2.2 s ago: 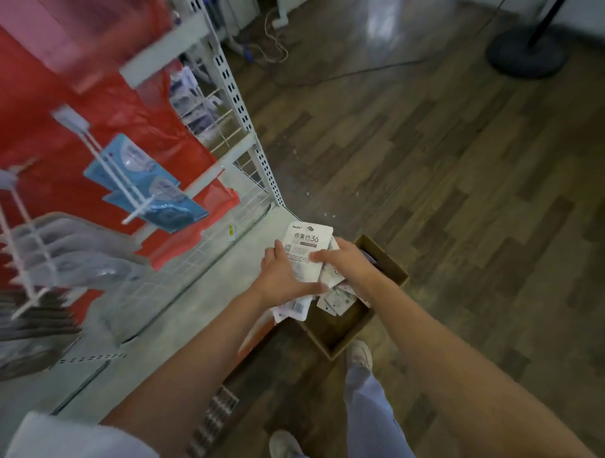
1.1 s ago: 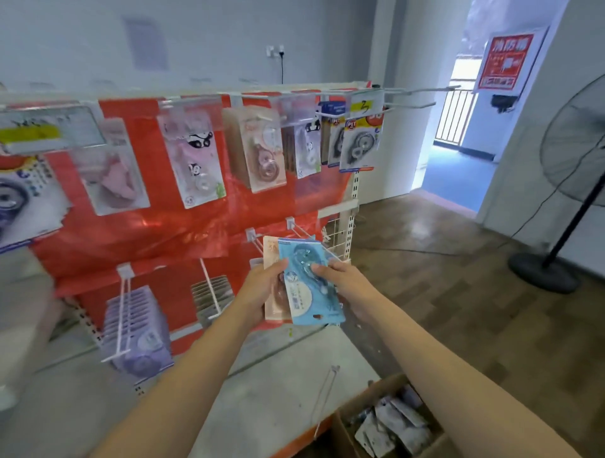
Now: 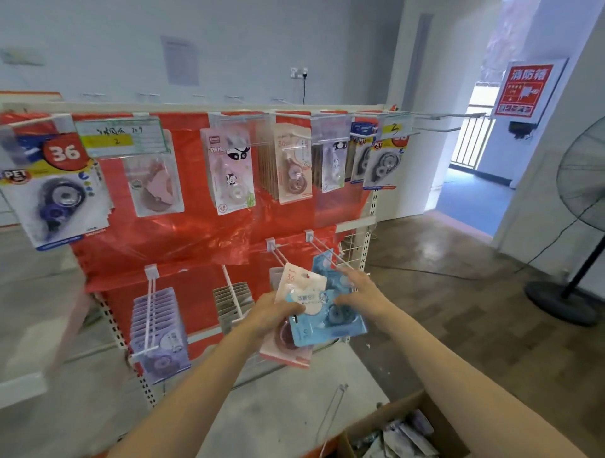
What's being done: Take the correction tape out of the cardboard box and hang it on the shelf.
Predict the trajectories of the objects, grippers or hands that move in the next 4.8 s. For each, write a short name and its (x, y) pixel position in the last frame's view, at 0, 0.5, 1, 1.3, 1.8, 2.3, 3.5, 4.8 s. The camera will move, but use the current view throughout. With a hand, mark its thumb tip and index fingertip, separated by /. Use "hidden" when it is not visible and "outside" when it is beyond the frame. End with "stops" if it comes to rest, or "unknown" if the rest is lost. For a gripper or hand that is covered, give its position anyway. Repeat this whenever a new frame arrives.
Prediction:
pink correction tape pack: (292, 316) (272, 307) (271, 316) (287, 310) (319, 253) (317, 187) (295, 165) (290, 163)
blue correction tape pack: (326, 314) (303, 326) (338, 306) (339, 293) (292, 258) (271, 223) (270, 240) (361, 319)
left hand: (301, 311)/(302, 302) (276, 285)/(279, 289) (275, 296)/(275, 299) (290, 292)/(290, 293) (301, 250)/(299, 244) (282, 215)/(277, 206) (284, 231)/(279, 223) (358, 325)/(349, 325)
right hand: (332, 301)/(333, 271) (303, 322)/(311, 316) (335, 304)/(339, 302) (340, 299)/(338, 287) (316, 252)/(319, 241) (319, 194)/(315, 187) (307, 196)/(319, 191) (367, 324)/(362, 313)

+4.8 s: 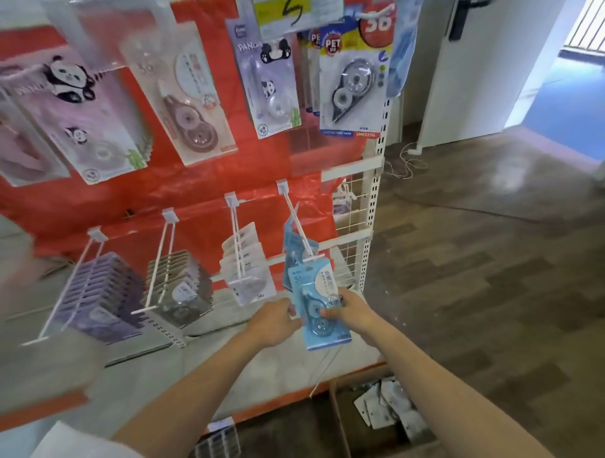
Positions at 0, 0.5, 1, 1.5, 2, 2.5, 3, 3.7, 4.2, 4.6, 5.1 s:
blue correction tape pack: (320, 304) (319, 279) (317, 256) (306, 247) stops
white correction tape pack: hidden hidden hidden hidden hidden (414, 408) (413, 416) (405, 410) (404, 377) (350, 372) (306, 357)
white correction tape pack: hidden hidden hidden hidden (405, 382) (405, 382) (401, 388) (409, 370) (399, 356) (338, 361) (246, 351)
left hand: (303, 317)/(295, 315) (303, 310)/(295, 303) (317, 310)/(310, 299) (371, 324)/(366, 315) (395, 376)/(393, 374) (387, 406)/(384, 410) (394, 402)/(394, 403) (395, 384)/(394, 383) (395, 361)/(389, 356) (343, 344)/(342, 345) (275, 300)/(271, 306)
right hand: (318, 316)/(319, 298) (322, 283)/(325, 274) (332, 257)/(336, 258) (414, 299)/(412, 289) (435, 401)/(437, 394) (413, 417)/(415, 413) (410, 424)/(420, 411) (420, 422)/(421, 408) (412, 373)/(413, 370) (357, 371)/(360, 356) (315, 317)/(320, 319)

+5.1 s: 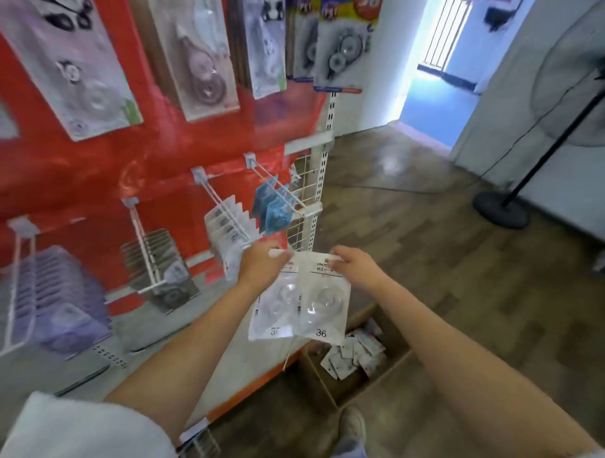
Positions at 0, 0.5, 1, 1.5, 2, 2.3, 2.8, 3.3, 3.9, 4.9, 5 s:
white correction tape pack: (322, 298) (294, 268) (259, 238) (230, 232) (195, 267) (218, 296) (250, 300) (252, 277) (256, 270) (247, 245) (247, 245)
white correction tape pack: (275, 302) (240, 285) (221, 242) (190, 246) (167, 300) (170, 317) (191, 305) (194, 309) (206, 310) (241, 299) (249, 301)
left hand: (292, 251)/(288, 258) (266, 216)/(259, 229) (224, 173)/(249, 191) (227, 237)/(215, 207) (196, 268)/(188, 249) (169, 295)/(166, 286) (185, 286)/(178, 275) (187, 289)/(184, 278) (201, 290)/(196, 279) (231, 283)/(234, 273) (242, 286)/(244, 275)
right hand: (328, 260)/(329, 263) (289, 220)/(288, 221) (256, 175)/(268, 176) (235, 178)/(257, 172) (187, 284)/(197, 264) (210, 313)/(222, 286) (255, 311)/(257, 290) (252, 285)/(263, 267) (258, 277)/(272, 265) (242, 301)/(249, 294) (249, 306)/(258, 296)

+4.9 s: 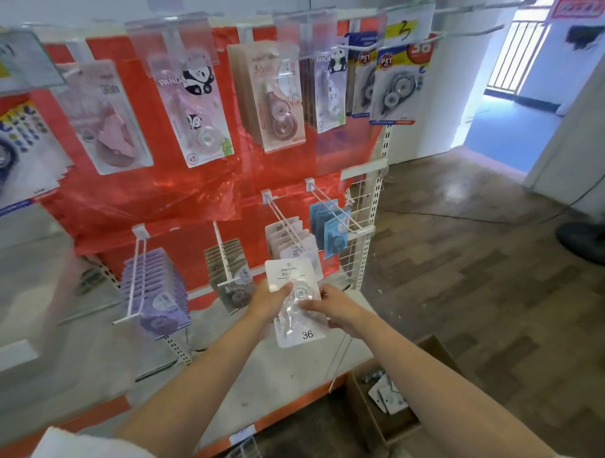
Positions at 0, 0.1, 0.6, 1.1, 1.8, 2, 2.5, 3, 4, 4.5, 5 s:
white correction tape pack: (297, 301) (303, 304) (314, 285) (310, 277) (297, 257) stops
white correction tape pack: hidden hidden hidden hidden hidden hidden hidden hidden hidden (412, 375) (418, 348)
white correction tape pack: hidden hidden hidden hidden hidden hidden hidden hidden hidden (422, 377) (431, 353)
left hand: (289, 286)/(292, 278) (298, 290)/(300, 281) (291, 309)/(297, 309) (301, 295)/(301, 293) (346, 290)/(338, 286) (381, 289)/(373, 283) (459, 310)/(453, 306) (436, 348)/(430, 346) (421, 398)/(412, 397) (416, 379)/(410, 381) (424, 348)/(419, 352)
right hand: (297, 302)/(304, 297) (304, 308)/(312, 300) (314, 291)/(320, 274) (317, 278)/(318, 265) (355, 277)/(354, 270) (402, 276)/(398, 269) (491, 292)/(493, 290) (482, 355)/(481, 351) (439, 389)/(439, 387) (445, 389)/(442, 386) (445, 364)/(448, 356)

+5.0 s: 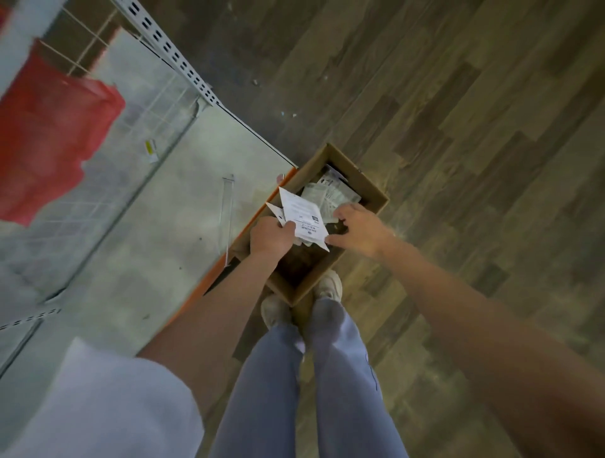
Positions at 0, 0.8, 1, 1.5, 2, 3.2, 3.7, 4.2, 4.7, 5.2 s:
white correction tape pack: (284, 219) (212, 284) (139, 341) hidden hidden outside outside outside outside hidden
white correction tape pack: (304, 218) (228, 330) (189, 415) hidden hidden hidden hidden hidden hidden hidden
left hand: (290, 220)/(288, 222) (168, 261)/(187, 277) (64, 325)/(74, 312) unknown
right hand: (324, 236)/(331, 211) (223, 293)/(237, 244) (147, 349)/(164, 288) unknown

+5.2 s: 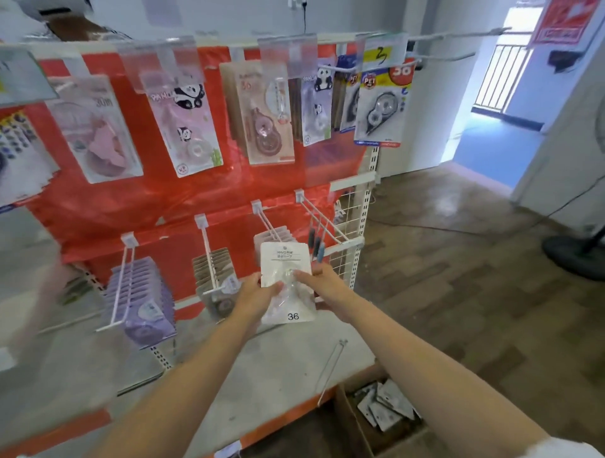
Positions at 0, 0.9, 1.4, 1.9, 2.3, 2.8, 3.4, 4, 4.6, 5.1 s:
white correction tape pack: (286, 282) (300, 293) (294, 290) (287, 284) stops
bunch of white correction tape packs: hidden hidden hidden hidden hidden hidden (413, 362) (394, 390) (412, 378) (416, 334)
left hand: (282, 286)/(280, 277) (267, 317)/(266, 310) (279, 310)/(276, 308) (312, 301)/(306, 293) (374, 299)/(367, 292) (433, 330)/(425, 327) (403, 379)/(400, 378) (390, 394)/(386, 394) (402, 374)/(401, 372) (409, 326)/(409, 324)
right hand: (292, 273)/(292, 275) (302, 295)/(302, 279) (300, 288)/(300, 280) (324, 276)/(323, 269) (388, 283)/(385, 275) (465, 338)/(461, 331) (433, 391)/(433, 385) (419, 399)/(420, 397) (433, 394)/(426, 385) (408, 355)/(417, 328)

